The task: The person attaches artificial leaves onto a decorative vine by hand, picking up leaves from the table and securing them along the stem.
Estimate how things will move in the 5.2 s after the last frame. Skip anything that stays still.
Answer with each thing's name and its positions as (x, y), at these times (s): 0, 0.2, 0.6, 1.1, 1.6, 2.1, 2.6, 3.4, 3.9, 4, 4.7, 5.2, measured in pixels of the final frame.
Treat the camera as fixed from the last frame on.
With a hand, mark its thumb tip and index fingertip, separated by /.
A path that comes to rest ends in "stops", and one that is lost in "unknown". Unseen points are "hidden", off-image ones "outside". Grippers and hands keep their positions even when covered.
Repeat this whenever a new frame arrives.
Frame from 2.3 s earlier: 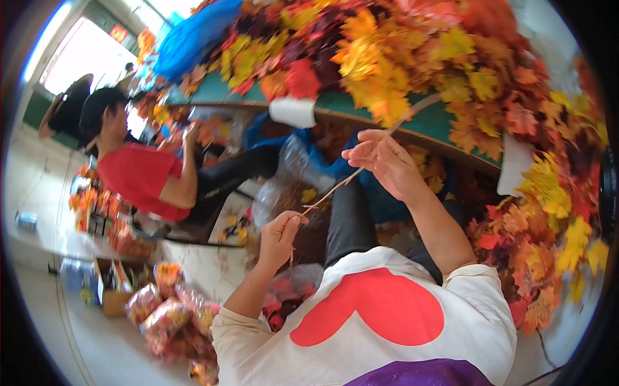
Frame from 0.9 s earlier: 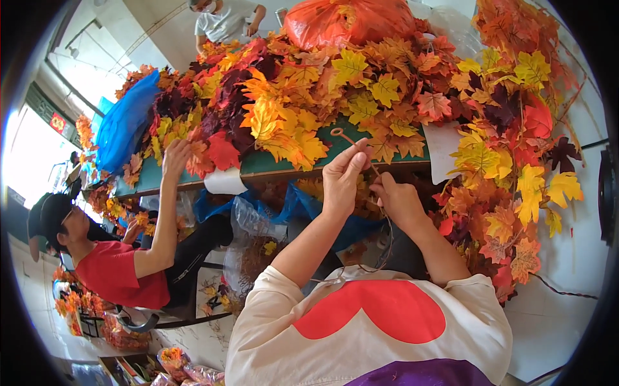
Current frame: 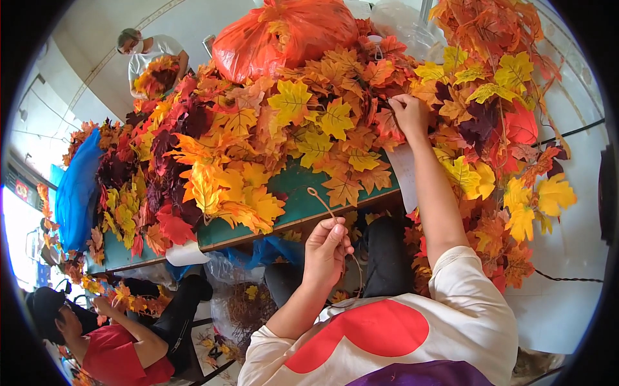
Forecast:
brown vine stem with loop end: (340, 232) (336, 233) (333, 232) (329, 230) (333, 209) (333, 214) (336, 215) (338, 223) (313, 234) (309, 236) (301, 216) (305, 221)
salmon and orange leaf sprig: hidden hidden hidden (415, 84) (365, 156) (355, 233) (355, 236) (359, 231) (329, 221) (324, 212) (308, 191) (309, 170)
small yellow leaf sprig: (313, 147) (313, 147) (313, 147) (313, 147) (313, 147) (313, 147) (313, 147) (313, 147) (313, 147) (313, 147) (310, 159) (337, 236)
left hand: (338, 226)/(340, 221) (334, 226)/(336, 221) (325, 226)/(330, 217) (322, 222)/(325, 217) (324, 196)/(326, 189) (329, 200)/(328, 195) (332, 205)/(332, 199) (334, 216)/(334, 205) (312, 233)/(314, 230) (306, 231)/(307, 232) (298, 212)/(297, 211) (301, 207)/(302, 205)
right hand: (392, 100)/(396, 99) (394, 98)/(396, 98) (404, 84)/(405, 86) (407, 62)/(411, 64) (369, 122)/(369, 122) (351, 204)/(350, 198) (352, 204)/(352, 200) (341, 206)/(339, 209) (331, 183)/(327, 180) (338, 159)/(337, 154) (334, 158)/(340, 161) (319, 220)/(324, 213)

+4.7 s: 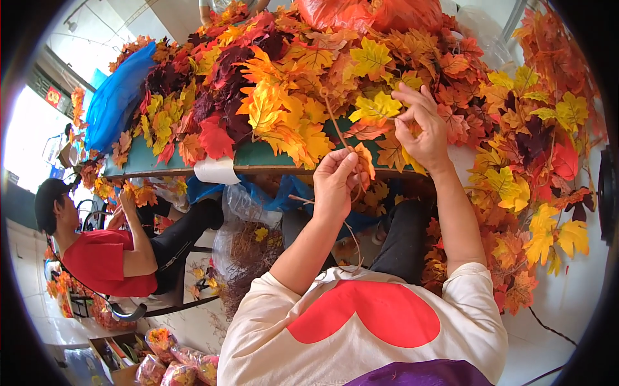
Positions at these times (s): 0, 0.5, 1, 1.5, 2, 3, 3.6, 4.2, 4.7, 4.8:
brown vine stem with loop end: (352, 159) (355, 165) (358, 162) (365, 165) (364, 170) (365, 168) (371, 172) (361, 184) (357, 188) (344, 188)
salmon and orange leaf sprig: (367, 138) (374, 120) (379, 132) (367, 139) (386, 149) (384, 148) (386, 167) (376, 167) (383, 172) (369, 167)
small yellow leaf sprig: (379, 109) (380, 190) (376, 193) (383, 195) (385, 195) (386, 195) (378, 200) (370, 205) (366, 211) (354, 207)
left hand: (351, 154)/(349, 154) (355, 151)/(356, 150) (357, 155)/(359, 154) (357, 156)/(361, 157) (361, 156)/(364, 157) (362, 154)/(364, 153) (359, 160)/(359, 164) (340, 176)/(343, 163) (359, 202)/(359, 197) (346, 198)/(347, 194)
right hand: (402, 115)/(407, 119) (370, 168)/(376, 163) (371, 168)/(372, 161) (376, 169)/(380, 163) (382, 169)/(386, 162) (382, 171)/(386, 163) (395, 164)/(396, 151) (370, 169)/(358, 163) (365, 174)/(358, 167) (374, 166)/(369, 161)

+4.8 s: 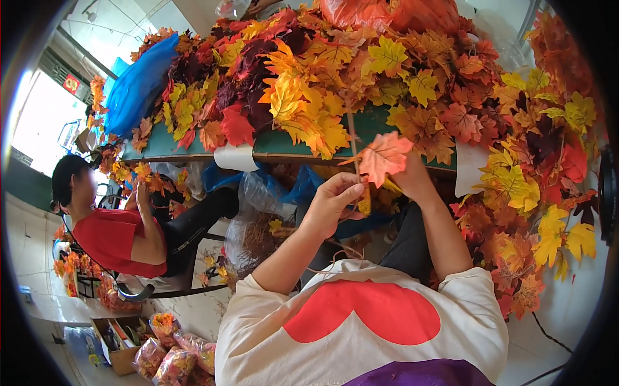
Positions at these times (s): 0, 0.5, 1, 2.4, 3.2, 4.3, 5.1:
brown vine stem with loop end: (359, 177) (357, 180) (360, 170) (374, 147) (375, 158) (387, 166) (402, 175)
salmon and orange leaf sprig: (383, 157) (334, 179) (359, 142) (367, 117) (379, 121) (398, 127) (404, 119)
small yellow leaf sprig: (368, 196) (379, 203) (379, 182) (350, 123) (355, 112) (386, 118) (395, 160)
small orange leaf sprig: hidden (418, 124) (421, 121) (386, 150) (389, 150) (394, 158) (413, 177)
left hand: (360, 185)/(361, 182) (362, 192)/(367, 188) (364, 176)/(365, 170) (379, 153)/(382, 146) (387, 160)/(389, 153) (392, 175)/(390, 160) (391, 194)/(397, 184)
right hand: (388, 157)/(384, 152) (370, 182)/(367, 171) (437, 134)/(433, 129) (400, 160)/(406, 157) (399, 164)/(405, 161) (399, 168)/(404, 169) (415, 148)/(419, 149)

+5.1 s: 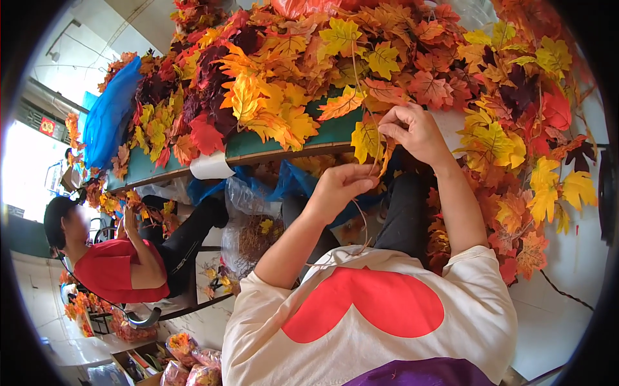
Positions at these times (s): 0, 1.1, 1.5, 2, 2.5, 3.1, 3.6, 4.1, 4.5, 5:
brown vine stem with loop end: (375, 154) (348, 161) (348, 163) (345, 161) (355, 168) (358, 173) (361, 180) (339, 185) (343, 169) (351, 173)
salmon and orange leaf sprig: (368, 96) (357, 136) (356, 132) (339, 120) (345, 123) (341, 129) (349, 140) (332, 158) (373, 158) (373, 156)
small yellow leaf sprig: (366, 140) (354, 147) (357, 144) (337, 140) (341, 150) (345, 155) (348, 166) (323, 172) (328, 164) (331, 163)
small orange leaf sprig: (387, 154) (321, 163) (320, 162) (316, 163) (320, 168) (321, 169) (326, 175) (305, 189) (314, 179) (313, 182)
red-orange leaf sprig: hidden (428, 87) (446, 76) (389, 172) (380, 196) (383, 196) (383, 203) (371, 195) (361, 185) (369, 189)
left hand: (367, 176)/(372, 164) (347, 161)/(351, 152) (346, 158)/(350, 149) (339, 158)/(346, 149) (349, 162)/(358, 153) (361, 176)/(360, 160) (368, 194)/(363, 173) (345, 195)/(350, 195) (346, 176)/(349, 176) (352, 177)/(356, 179)
right hand: (383, 125)/(389, 125) (434, 69)/(440, 67) (458, 51)/(459, 55) (379, 142)/(380, 140) (369, 170)/(366, 163) (370, 167)/(370, 168) (371, 181)/(373, 183) (346, 177)/(348, 178) (309, 130)/(306, 117) (244, 126)/(243, 124)

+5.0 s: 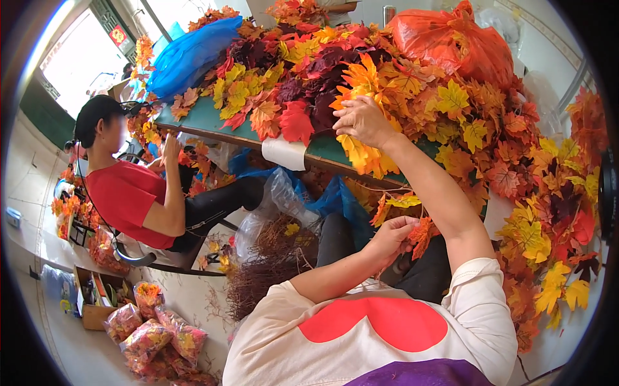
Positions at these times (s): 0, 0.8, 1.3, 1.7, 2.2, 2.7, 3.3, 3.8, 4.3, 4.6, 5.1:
brown vine stem with loop end: (416, 217) (420, 210) (418, 210) (422, 206) (423, 214) (423, 217) (415, 219) (416, 220) (419, 219) stops
salmon and orange leaf sprig: (441, 211) (442, 208) (445, 201) (442, 187) (442, 190) (445, 193) (443, 193) (445, 191) (447, 194) (448, 197) (440, 185)
small yellow leaf sprig: (403, 201) (409, 193) (402, 193) (410, 182) (404, 188) (411, 188) (408, 188) (410, 188) (413, 187) (414, 189) (408, 196)
small orange leaf sprig: (381, 210) (381, 205) (386, 204) (389, 201) (390, 205) (392, 203) (405, 202) (407, 203) (408, 203) (410, 205) (407, 213)
red-orange leaf sprig: (423, 236) (424, 229) (424, 229) (422, 220) (419, 210) (417, 207) hidden hidden hidden hidden hidden
large golden-orange leaf sprig: (360, 99) (402, 46) (466, 98) (438, 237) (443, 245) (443, 245) (435, 250) (434, 252) (434, 252) stops
left hand: (416, 221)/(418, 223) (420, 214)/(420, 216) (417, 213)/(419, 213) (424, 209)/(426, 211) (419, 213)/(424, 212) (422, 218)/(427, 211) (413, 214)/(420, 210) (415, 216)/(420, 211) (417, 216)/(422, 211) (418, 218)/(425, 216) (421, 219)/(429, 211)
right hand: (340, 132)/(340, 129) (408, 22)/(411, 22) (475, 49)/(471, 49) (436, 213)/(431, 197) (436, 224)/(440, 207) (436, 223)/(437, 212) (426, 228)/(432, 221) (427, 229)/(432, 224) (428, 226)/(434, 222) stops

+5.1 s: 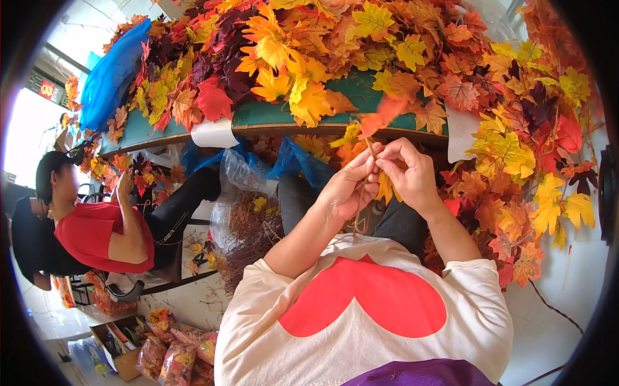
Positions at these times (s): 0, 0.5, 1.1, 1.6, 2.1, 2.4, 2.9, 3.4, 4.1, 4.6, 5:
brown vine stem with loop end: (371, 159) (368, 162) (373, 165) (382, 166) (339, 169) (344, 163) (346, 154) (345, 147) (357, 149) (362, 154) (364, 155)
salmon and orange leaf sprig: (382, 114) (384, 133) (390, 133) (408, 118) (355, 135) (352, 119) (359, 119) (347, 110) (360, 107) stops
small yellow leaf sprig: (348, 136) (353, 147) (349, 151) (359, 144) (287, 170) (301, 170) (301, 166) (301, 164) (305, 161) stops
small orange leaf sprig: (353, 154) (354, 161) (358, 167) (363, 165) (317, 173) (333, 164) (336, 153) hidden hidden hidden hidden
large golden-orange leaf sprig: (388, 187) (388, 195) (390, 199) (396, 191) (370, 196) (375, 195) (376, 183) (374, 167) (388, 185) (390, 192) (391, 193)
light orange leaf sprig: hidden hidden hidden hidden hidden (332, 22) (349, 28) (402, 81) (362, 131) (380, 155) (380, 157)
left hand: (370, 157)/(379, 146) (375, 172)/(379, 157) (376, 182)/(378, 158) (372, 185)/(386, 184) (345, 175)/(350, 181) (352, 173)/(356, 177) (351, 162)/(358, 166) (347, 149)/(355, 151) (364, 153)/(368, 156) stops
right hand: (381, 160)/(387, 155) (381, 165)/(385, 161) (385, 168)/(389, 165) (390, 156)/(389, 150) (356, 61)/(356, 58) (300, 33)/(293, 24) (349, 13)/(350, 9) (406, 54)/(401, 45) (384, 161)/(375, 149) (387, 167)/(387, 159) (388, 168)/(388, 161)

